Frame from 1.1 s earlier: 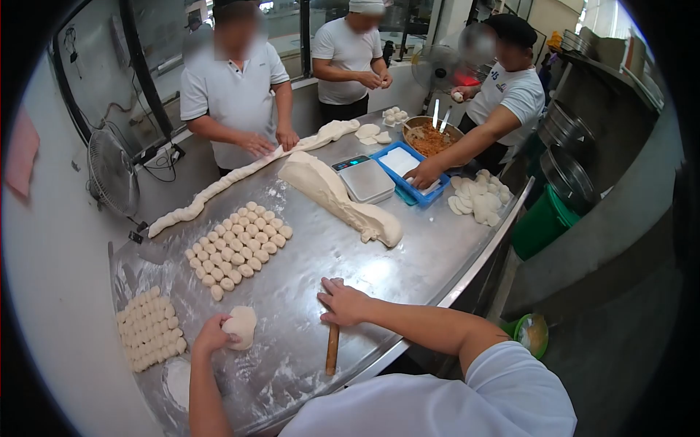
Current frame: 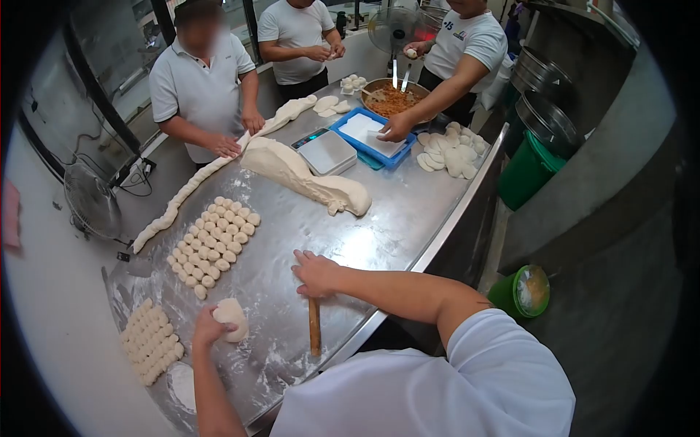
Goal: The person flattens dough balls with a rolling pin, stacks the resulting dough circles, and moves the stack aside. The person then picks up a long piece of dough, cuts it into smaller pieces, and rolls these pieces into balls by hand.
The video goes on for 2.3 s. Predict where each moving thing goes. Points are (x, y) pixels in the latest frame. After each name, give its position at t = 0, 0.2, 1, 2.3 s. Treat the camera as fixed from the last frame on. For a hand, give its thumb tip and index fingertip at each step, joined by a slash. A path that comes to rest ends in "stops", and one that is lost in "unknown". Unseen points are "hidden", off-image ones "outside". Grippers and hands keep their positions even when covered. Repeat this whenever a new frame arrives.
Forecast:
stack of flattened dough circles: (231, 319) (232, 322) (262, 312) (468, 154)
left hand: (236, 324)/(220, 310) (236, 327)/(230, 319) (248, 308)/(244, 293) (278, 342)/(271, 340)
right hand: (302, 291)/(297, 268) (297, 288)/(293, 265) (258, 279)/(253, 298) (450, 175)/(452, 167)

